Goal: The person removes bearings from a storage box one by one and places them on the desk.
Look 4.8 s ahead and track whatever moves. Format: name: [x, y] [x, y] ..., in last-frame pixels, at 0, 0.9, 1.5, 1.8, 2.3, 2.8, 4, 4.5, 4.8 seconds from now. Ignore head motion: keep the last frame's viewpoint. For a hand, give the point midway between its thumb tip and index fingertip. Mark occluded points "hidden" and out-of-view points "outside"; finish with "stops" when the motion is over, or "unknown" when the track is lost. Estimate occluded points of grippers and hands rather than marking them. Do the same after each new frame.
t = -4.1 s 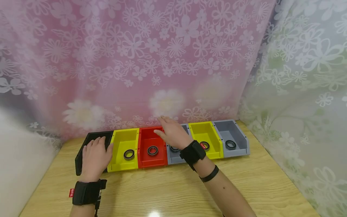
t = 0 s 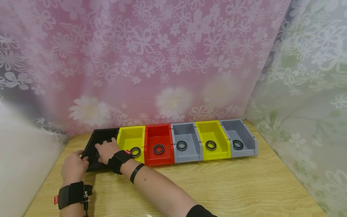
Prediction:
black and silver ring bearing: hidden [89, 157] [99, 180] [101, 185] stops
right hand: [100, 154] [90, 159] [98, 182] [102, 187] [103, 189] [101, 191] [97, 176] [101, 156] [104, 147]

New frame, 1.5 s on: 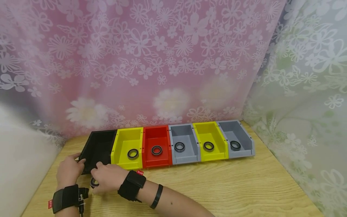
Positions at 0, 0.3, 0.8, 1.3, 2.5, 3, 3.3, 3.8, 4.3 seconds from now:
black and silver ring bearing: [96, 182] [98, 188] [98, 189] [97, 190] [97, 189] [97, 189] [97, 189] [97, 189] hidden
left hand: [84, 157] [84, 157] [84, 157] [84, 157] [84, 157] [84, 157] [85, 155] [96, 142] [114, 151]
right hand: [96, 184] [99, 190] [100, 191] [99, 193] [95, 178] [99, 158] [101, 149] [108, 141] [115, 136]

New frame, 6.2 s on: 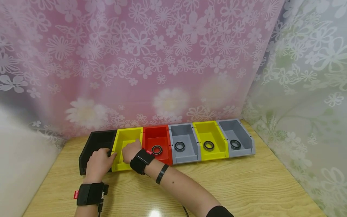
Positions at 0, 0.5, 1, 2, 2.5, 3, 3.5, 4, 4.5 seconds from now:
black and silver ring bearing: hidden hidden hidden hidden hidden [120, 155] [121, 169] [125, 183] [127, 186]
right hand: [129, 160] [130, 158] [130, 157] [130, 155] [125, 155] [124, 158] [124, 172] [129, 186] [130, 191]

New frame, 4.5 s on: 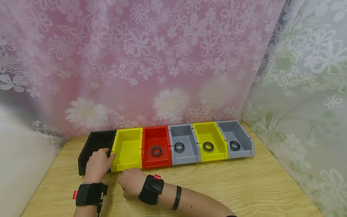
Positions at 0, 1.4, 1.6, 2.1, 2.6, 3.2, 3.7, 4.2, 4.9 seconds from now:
left hand: [114, 153] [115, 153] [114, 153] [115, 153] [115, 153] [115, 153] [120, 146] [140, 149] [144, 154]
right hand: [130, 191] [129, 189] [128, 185] [126, 168] [130, 150] [140, 141] [150, 140] [156, 143] [155, 149]

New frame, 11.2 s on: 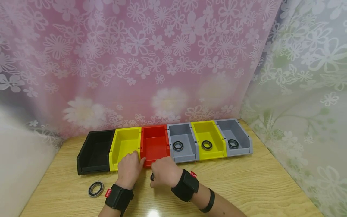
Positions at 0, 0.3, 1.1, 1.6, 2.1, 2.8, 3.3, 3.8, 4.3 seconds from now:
left hand: [144, 160] [144, 160] [144, 160] [144, 160] [144, 160] [144, 160] [145, 152] [162, 146] [174, 148]
right hand: [158, 180] [159, 184] [158, 185] [158, 185] [158, 180] [159, 149] [175, 135] [182, 130] [189, 127]

